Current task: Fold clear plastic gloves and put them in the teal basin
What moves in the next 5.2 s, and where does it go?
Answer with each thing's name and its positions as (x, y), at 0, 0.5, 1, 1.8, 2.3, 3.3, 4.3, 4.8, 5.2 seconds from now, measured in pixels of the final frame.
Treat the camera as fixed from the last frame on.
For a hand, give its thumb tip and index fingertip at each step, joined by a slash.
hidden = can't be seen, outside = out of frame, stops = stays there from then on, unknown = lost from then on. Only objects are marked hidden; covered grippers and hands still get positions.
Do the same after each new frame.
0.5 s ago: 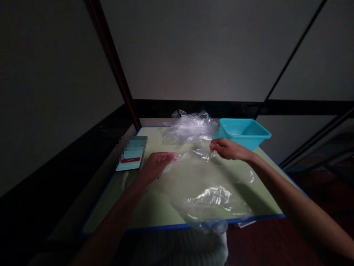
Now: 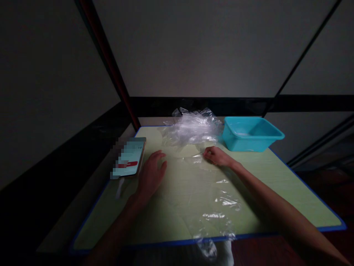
clear plastic glove: (199, 195) (203, 192) (205, 191) (200, 193) (198, 190) (200, 189) (199, 188) (202, 188) (202, 187)
left hand: (166, 161)/(167, 157) (191, 200)/(200, 178) (219, 204)/(216, 179) (185, 177)/(182, 162) (177, 174)/(175, 159) (192, 168)/(190, 156) (170, 168)/(167, 155) (209, 177)/(206, 161) (196, 175)/(195, 162)
right hand: (204, 154)/(206, 159) (206, 150)/(203, 149) (210, 151)/(205, 149) (198, 167)/(196, 153) unknown

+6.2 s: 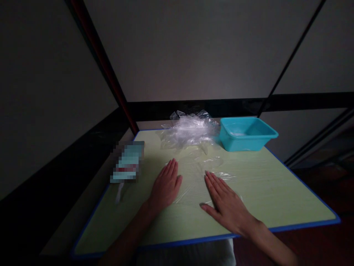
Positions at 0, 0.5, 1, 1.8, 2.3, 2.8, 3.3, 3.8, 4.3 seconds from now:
left hand: (180, 177)/(178, 164) (182, 178)/(178, 165) (180, 179)/(172, 164) (191, 185)/(187, 171) (181, 186)/(178, 171) (212, 193)/(209, 175) (186, 195)/(180, 177) (177, 196)/(174, 177) (175, 195)/(175, 178)
right hand: (204, 206)/(204, 178) (212, 206)/(212, 176) (218, 207)/(217, 177) unknown

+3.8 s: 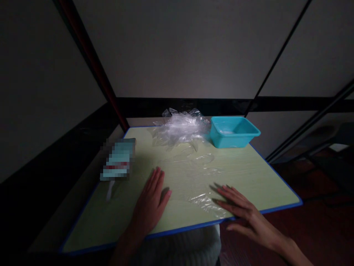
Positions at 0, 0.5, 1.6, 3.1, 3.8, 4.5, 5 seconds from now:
left hand: (168, 191)/(166, 173) (166, 190)/(167, 174) (198, 228)/(205, 200) unknown
right hand: (228, 225)/(217, 202) (225, 225)/(218, 224) (209, 197)/(199, 180) (204, 206)/(198, 177) (189, 161)/(185, 151) (195, 151)/(193, 152) (195, 153)/(196, 155)

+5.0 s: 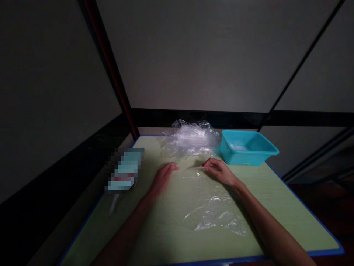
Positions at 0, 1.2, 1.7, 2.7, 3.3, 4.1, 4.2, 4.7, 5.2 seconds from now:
left hand: (174, 166)/(179, 169) (172, 164)/(176, 172) (185, 176)/(187, 175) (198, 193)/(200, 176) (201, 196)/(202, 179) (199, 195)/(199, 178) (193, 194)/(193, 177) (169, 191)/(170, 176) (170, 191)/(170, 176)
right hand: (205, 168)/(206, 171) (210, 187)/(209, 185) (199, 187)/(198, 189) (216, 194)/(213, 173) (214, 195)/(212, 173) (202, 211)/(200, 182) (202, 211)/(200, 182) (203, 210)/(200, 181) (219, 198)/(218, 175)

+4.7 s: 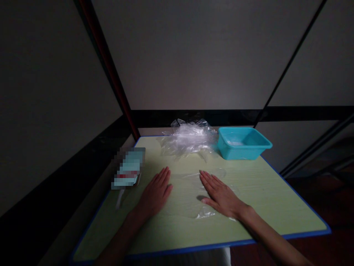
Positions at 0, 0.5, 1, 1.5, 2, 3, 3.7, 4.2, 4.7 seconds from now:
clear plastic glove: (199, 196) (201, 195) (201, 195) (201, 195) (200, 195) (192, 202) stops
left hand: (171, 186)/(171, 173) (171, 187)/(171, 173) (171, 186)/(170, 171) (170, 205)/(179, 192) (172, 209)/(180, 198) (183, 242)/(194, 222) (199, 247)/(208, 224) (205, 241)/(216, 218) (169, 165)/(171, 155)
right hand: (203, 201)/(200, 176) (218, 190)/(216, 170) unknown

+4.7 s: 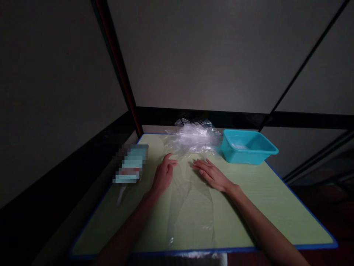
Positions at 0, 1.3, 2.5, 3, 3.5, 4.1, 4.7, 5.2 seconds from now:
left hand: (171, 165)/(173, 155) (178, 173)/(182, 165) (189, 185)/(187, 172) (190, 186)/(187, 172) (187, 199)/(187, 180) (190, 204)/(192, 185) (185, 166)/(202, 177) (183, 181)/(191, 180)
right hand: (200, 172)/(192, 167) (202, 173)/(197, 163) (192, 186)/(191, 170) (191, 186)/(191, 170) (193, 194)/(191, 174) (192, 198)/(189, 177) (201, 169)/(192, 161) (203, 174)/(193, 167)

